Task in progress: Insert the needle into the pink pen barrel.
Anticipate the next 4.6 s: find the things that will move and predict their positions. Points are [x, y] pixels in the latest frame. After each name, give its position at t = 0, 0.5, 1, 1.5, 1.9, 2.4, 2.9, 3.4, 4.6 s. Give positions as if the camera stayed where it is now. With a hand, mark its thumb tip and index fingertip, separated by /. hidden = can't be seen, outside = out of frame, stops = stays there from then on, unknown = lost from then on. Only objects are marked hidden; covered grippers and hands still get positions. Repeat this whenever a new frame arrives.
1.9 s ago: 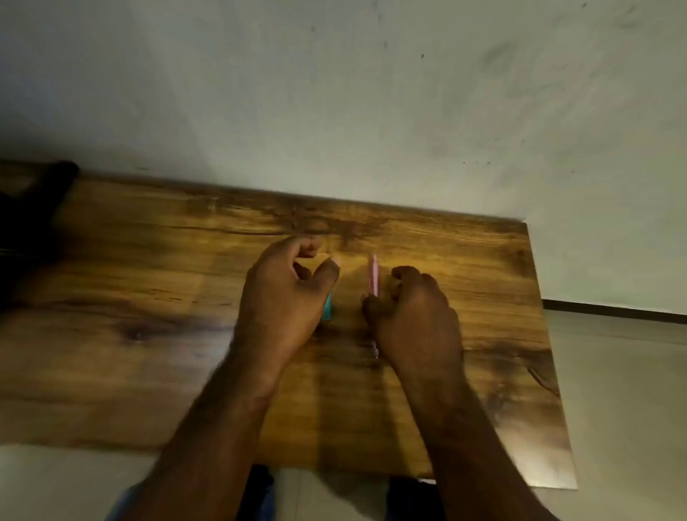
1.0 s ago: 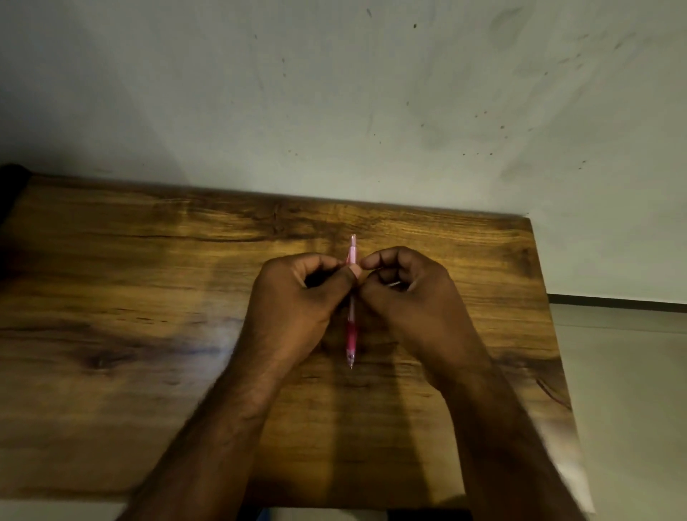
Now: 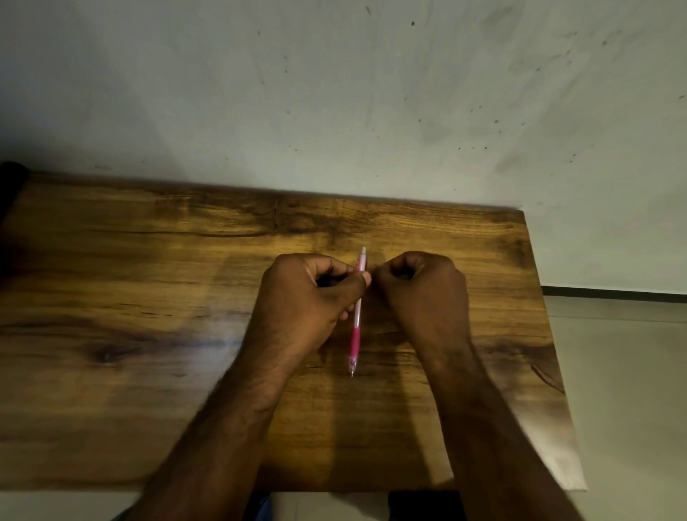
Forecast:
pink mechanical pencil: [357, 312] [354, 314] [357, 319] [353, 319] [352, 318] [358, 323] [350, 323] [348, 329] [348, 329]
teal lead case: [317, 310] [317, 310] [317, 310] [317, 310] [317, 310] [317, 310] [317, 293] [313, 299] [271, 287]
small teal case cap: hidden hidden hidden hidden hidden [319, 276] [320, 272] [334, 284] hidden
translucent pink pencil end cap: [373, 267] [369, 283] stops
tiny pencil eraser plug: [364, 249] [362, 253] [369, 258] [379, 270] [387, 279] [387, 279] hidden hidden hidden
left hand: [364, 272]/[363, 277] [364, 277]/[361, 280] [366, 282]/[365, 285] [364, 282]/[359, 285] [359, 277]/[354, 282] [324, 257]/[315, 268] [328, 286]/[310, 286] [327, 305]/[315, 291] [292, 287]/[293, 271]
right hand: [374, 263]/[378, 275] [382, 247]/[388, 264] [375, 250]/[374, 269] [391, 260]/[395, 274] [393, 251]/[400, 265] [348, 327]/[360, 320] [335, 318]/[361, 319] [338, 275]/[341, 272] [298, 300]/[293, 290]

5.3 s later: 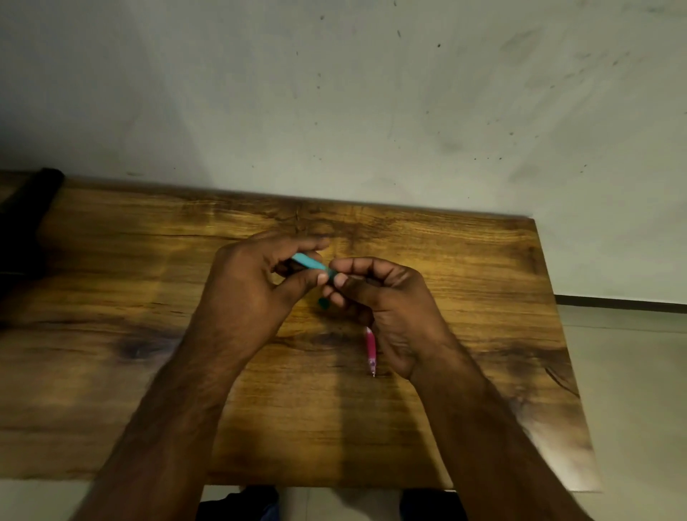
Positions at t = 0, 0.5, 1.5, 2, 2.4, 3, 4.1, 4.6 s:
pink mechanical pencil: [369, 333] [369, 333] [369, 333] [369, 333] [369, 333] [387, 291] [366, 298] [344, 310]
teal lead case: [310, 262] [311, 263] [322, 282] [329, 288] stops
thin pencil lead (needle): hidden [351, 269] [385, 268] [375, 283] [361, 273] hidden hidden [302, 224]
left hand: [322, 273]/[327, 238] [318, 270]/[318, 235] [328, 280]/[323, 266] [378, 284]/[365, 253] [357, 270]/[350, 267] [346, 264]/[342, 261] [320, 226]/[317, 219] [305, 220]/[311, 220]
right hand: [336, 283]/[332, 267] [344, 283]/[342, 264] [405, 267]/[410, 249] [385, 281]/[387, 246] [380, 274]/[389, 260] [383, 276]/[393, 249] [364, 292]/[354, 263] [343, 309]/[327, 279]

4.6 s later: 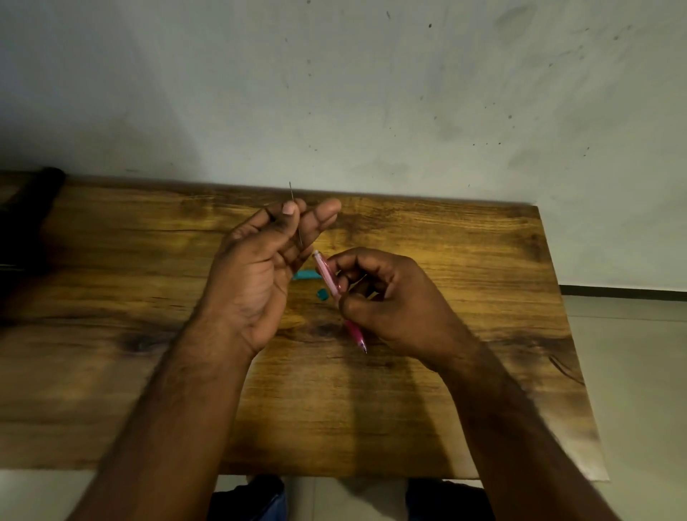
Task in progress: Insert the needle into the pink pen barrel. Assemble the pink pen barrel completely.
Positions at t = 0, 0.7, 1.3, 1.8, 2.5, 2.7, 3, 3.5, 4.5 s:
pink mechanical pencil: [339, 300] [335, 295] [334, 286] [341, 272] [335, 248] [334, 250] [337, 258] [343, 252] [339, 260]
thin pencil lead (needle): [296, 214] [304, 211] [313, 213] [336, 210] hidden hidden hidden hidden hidden
tiny pencil eraser plug: hidden hidden hidden hidden [404, 272] [404, 272] [401, 261] [393, 240] [369, 248]
left hand: [299, 210]/[306, 210] [307, 211]/[312, 210] [319, 213]/[325, 212] [330, 225]/[333, 210] [331, 228]/[339, 212] [335, 229]/[343, 210] [344, 235]/[352, 216] [354, 250]/[364, 228] [346, 255]/[359, 238]
right hand: [340, 299]/[324, 270] [337, 293]/[321, 265] [339, 287]/[325, 257] [343, 272]/[335, 244] [428, 229]/[424, 218] [422, 255]/[415, 245] [404, 266]/[400, 263] [400, 240]/[403, 231] [374, 251]/[381, 243]

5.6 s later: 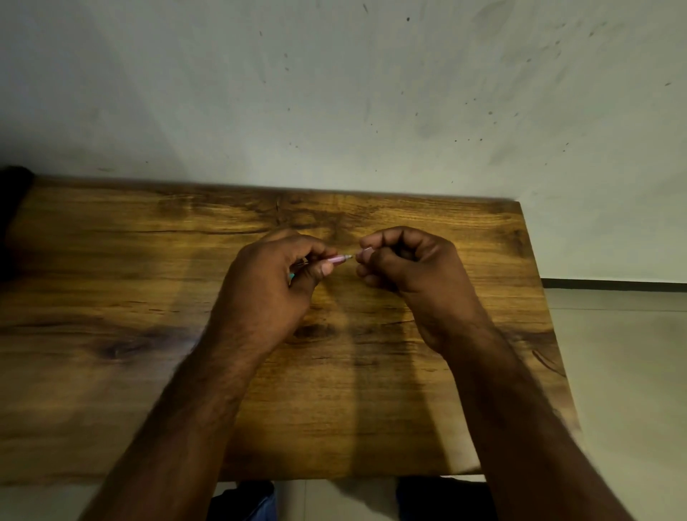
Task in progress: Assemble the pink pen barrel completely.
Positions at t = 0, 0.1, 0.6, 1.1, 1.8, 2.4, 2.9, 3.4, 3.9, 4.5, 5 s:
pink mechanical pencil: [327, 262] [328, 262] [328, 264] [329, 260] [361, 305] stops
teal lead case: [292, 276] [292, 276] [292, 276] [292, 276] [292, 276] [292, 276] [292, 276] [300, 275] [314, 255] [309, 259] [306, 278]
small teal case cap: [304, 295] [304, 295] [304, 295] [304, 295] [304, 295] [304, 295] [319, 279] [334, 264] [348, 248] [341, 256] [331, 272]
left hand: [327, 262]/[337, 247] [328, 261]/[338, 247] [327, 264]/[337, 247] [338, 262]/[347, 239] [296, 263]/[301, 246] [291, 255]/[298, 243] [291, 262]/[299, 246] [311, 274]/[312, 257] [327, 263]/[326, 246] [320, 263]/[319, 248] [320, 279]/[319, 264]
right hand: [369, 256]/[367, 247] [366, 260]/[366, 249] [358, 264]/[357, 254] [354, 255]/[356, 239] [368, 258]/[372, 246] [322, 276]/[326, 256] [315, 297]/[306, 278] [368, 237]/[365, 232] [357, 250]/[355, 239] [348, 258]/[349, 251] [351, 274]/[372, 255]

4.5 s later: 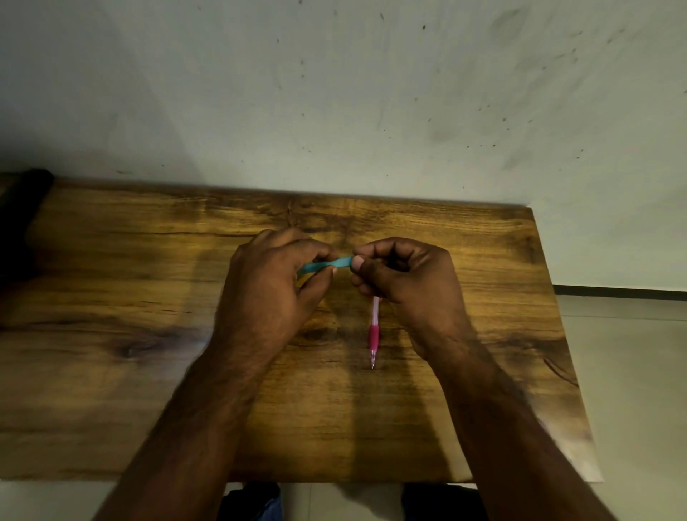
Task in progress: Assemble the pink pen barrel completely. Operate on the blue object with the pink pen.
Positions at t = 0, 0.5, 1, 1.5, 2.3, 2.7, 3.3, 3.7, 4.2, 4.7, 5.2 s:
pink mechanical pencil: [375, 313] [375, 313] [395, 274] [428, 262] [439, 257] [440, 256] [443, 254] [445, 256] [448, 255] [439, 255] [437, 251]
teal lead case: [326, 265] [322, 283] [324, 292] [328, 304] stops
small teal case cap: [353, 261] [342, 277] [325, 267] stops
translucent pink pencil end cap: [377, 263] [377, 263] [406, 219] [477, 234] [494, 236] [497, 235] [500, 236] [502, 240] [507, 240] [497, 230] [479, 220]
left hand: [332, 267]/[331, 253] [331, 283]/[330, 268] [339, 282]/[319, 271] [340, 269]/[319, 265] [341, 265]/[328, 258] [346, 269]/[331, 261] [351, 273]/[339, 262] [349, 273]/[337, 263] [338, 269]/[328, 261] [341, 270]/[329, 263] [345, 269]/[333, 261]
right hand: [359, 263]/[360, 256] [361, 278]/[382, 260] [404, 236]/[389, 232] [481, 217]/[454, 238] [498, 225]/[470, 238] [497, 227]/[469, 238] [499, 228]/[471, 239] [504, 231]/[476, 242] [508, 231]/[479, 244] [498, 221]/[460, 243] [480, 210]/[438, 242]

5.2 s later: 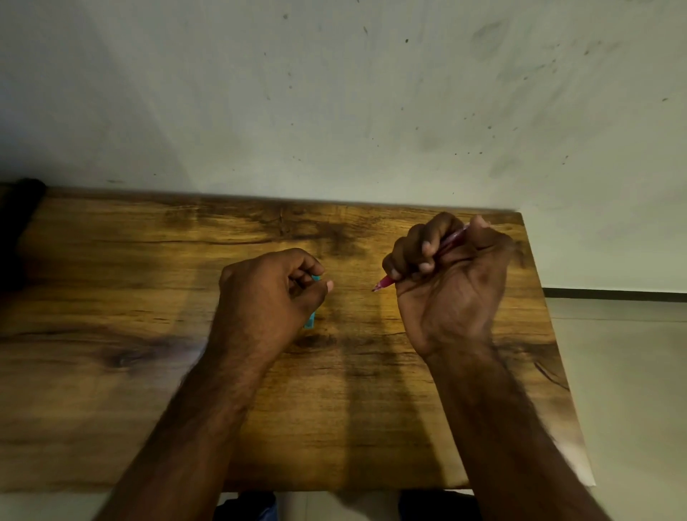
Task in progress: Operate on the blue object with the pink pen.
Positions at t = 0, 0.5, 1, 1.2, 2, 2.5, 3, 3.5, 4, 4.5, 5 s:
translucent pink pencil end cap: [465, 228] [471, 224] [485, 234] [489, 242] [483, 248] [470, 222] [443, 229] [482, 238] [494, 245] stops
right hand: [466, 217]/[424, 249] [469, 216]/[433, 252] [484, 225]/[452, 256] [492, 233]/[461, 259] [489, 238]/[460, 262] [471, 213]/[434, 252] [441, 216]/[409, 264] [483, 224]/[457, 253] [498, 236]/[471, 260] stops

